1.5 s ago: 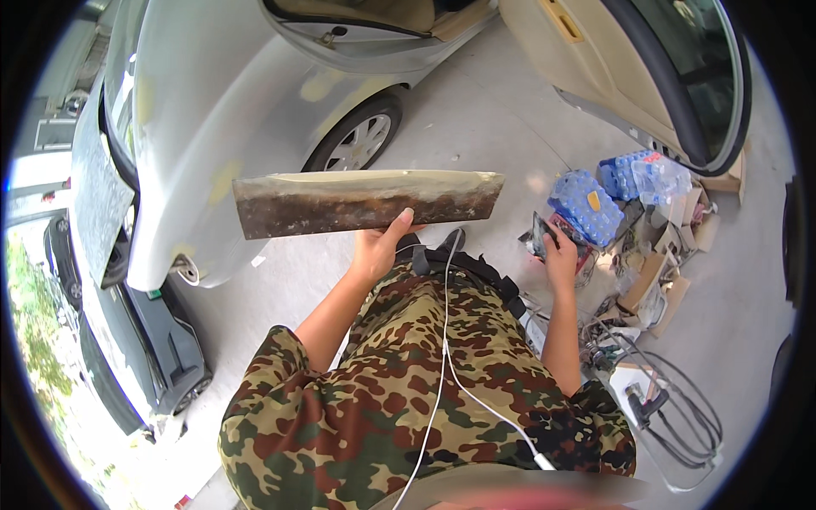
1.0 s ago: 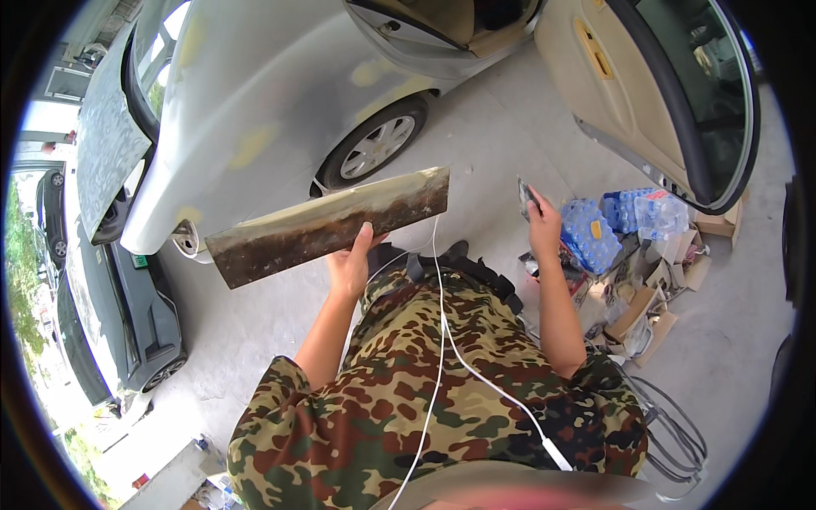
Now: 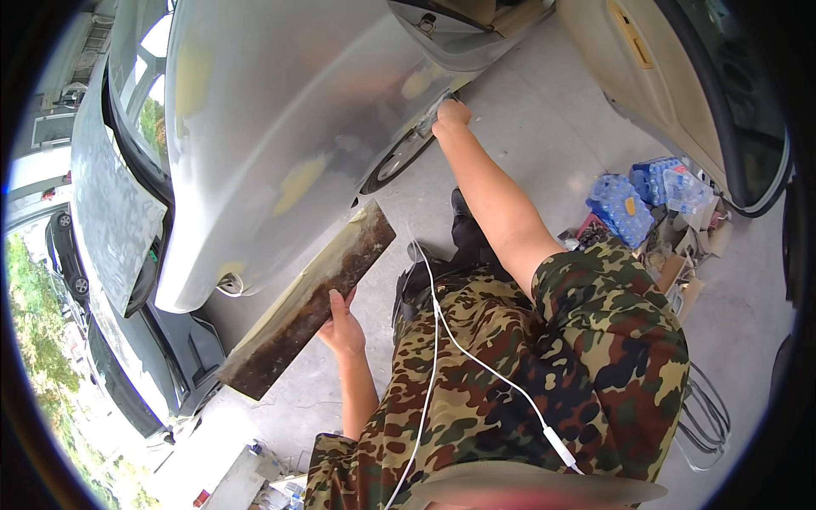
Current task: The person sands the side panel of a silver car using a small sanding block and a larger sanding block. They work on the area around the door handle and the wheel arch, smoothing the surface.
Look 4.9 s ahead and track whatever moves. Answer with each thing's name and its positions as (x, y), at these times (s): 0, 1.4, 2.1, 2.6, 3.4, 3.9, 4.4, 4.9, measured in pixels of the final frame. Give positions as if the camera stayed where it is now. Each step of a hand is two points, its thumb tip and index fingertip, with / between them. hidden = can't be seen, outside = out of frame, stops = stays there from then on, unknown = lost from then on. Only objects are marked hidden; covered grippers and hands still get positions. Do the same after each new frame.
long rusty metal filler blade: (310, 300) (335, 277) (396, 257) (418, 240) (396, 238) (423, 209) (452, 202) (452, 182)
small metal putty spreader: (435, 120) (493, 220) (451, 210) (448, 200) (442, 204) (459, 176) (485, 168) (472, 150)
left hand: (332, 294)/(311, 279) (349, 283)/(347, 265) (406, 271)/(411, 255) (431, 251)/(436, 236) (422, 252)/(420, 230) (453, 209)/(453, 202) (481, 198)/(480, 190) (478, 189)/(466, 164)
right hand: (444, 103)/(442, 95) (500, 212)/(494, 206) (477, 207)/(462, 210) (485, 223)/(465, 219) (517, 351)/(519, 361) (460, 348)/(467, 343) (516, 258)/(522, 263) (491, 153)/(480, 148)

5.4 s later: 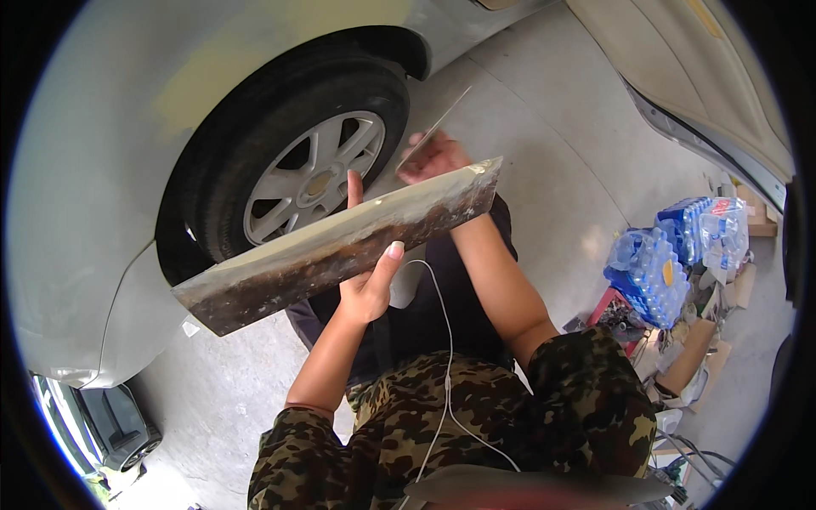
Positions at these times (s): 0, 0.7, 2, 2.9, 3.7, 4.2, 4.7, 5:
long rusty metal filler blade: (342, 247) (312, 249) (365, 200) (370, 203) (367, 195) stops
small metal putty spreader: (431, 131) (465, 164) (318, 86) (219, 121) (247, 108) (258, 105) (229, 104) (218, 62)
left hand: (398, 245)/(350, 184) (375, 241)/(372, 218) (368, 226)/(360, 232) (371, 228)/(365, 232) (369, 223)/(364, 226) stops
right hand: (441, 136)/(424, 134) (483, 159)/(472, 155) (348, 100)/(336, 77) (221, 145)/(200, 140) (247, 134)/(234, 133) (259, 132)/(243, 131) (233, 139)/(213, 138) (226, 102)/(202, 99)

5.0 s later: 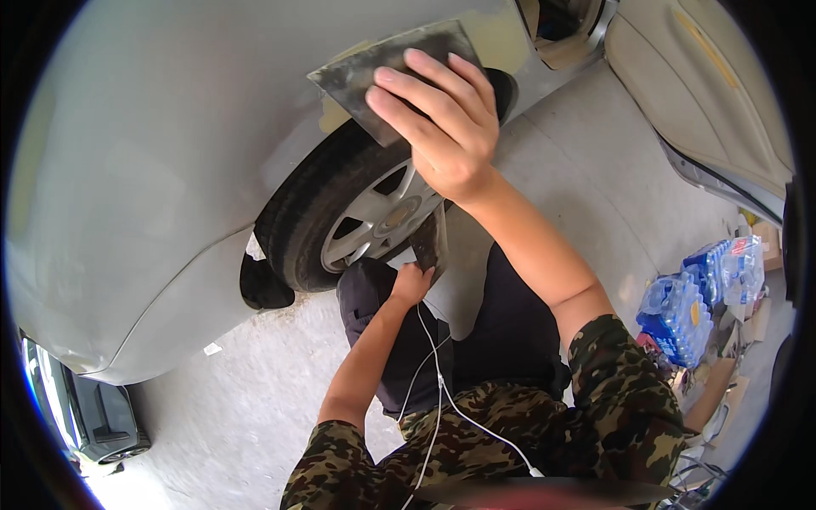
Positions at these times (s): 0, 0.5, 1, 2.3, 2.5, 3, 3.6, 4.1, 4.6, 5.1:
small metal putty spreader: (398, 76) (414, 63) (444, 53) (457, 48) (455, 81) (451, 74) (462, 61) (443, 102) (424, 101) (434, 58)
right hand: (391, 119)/(374, 106) (410, 105)/(392, 92) (439, 89)/(425, 73) (460, 71)/(442, 56) (453, 97)/(436, 83) (447, 91)/(431, 78) (461, 89)/(442, 74) (431, 126)/(420, 116) (417, 127)/(403, 119) (438, 92)/(415, 78)

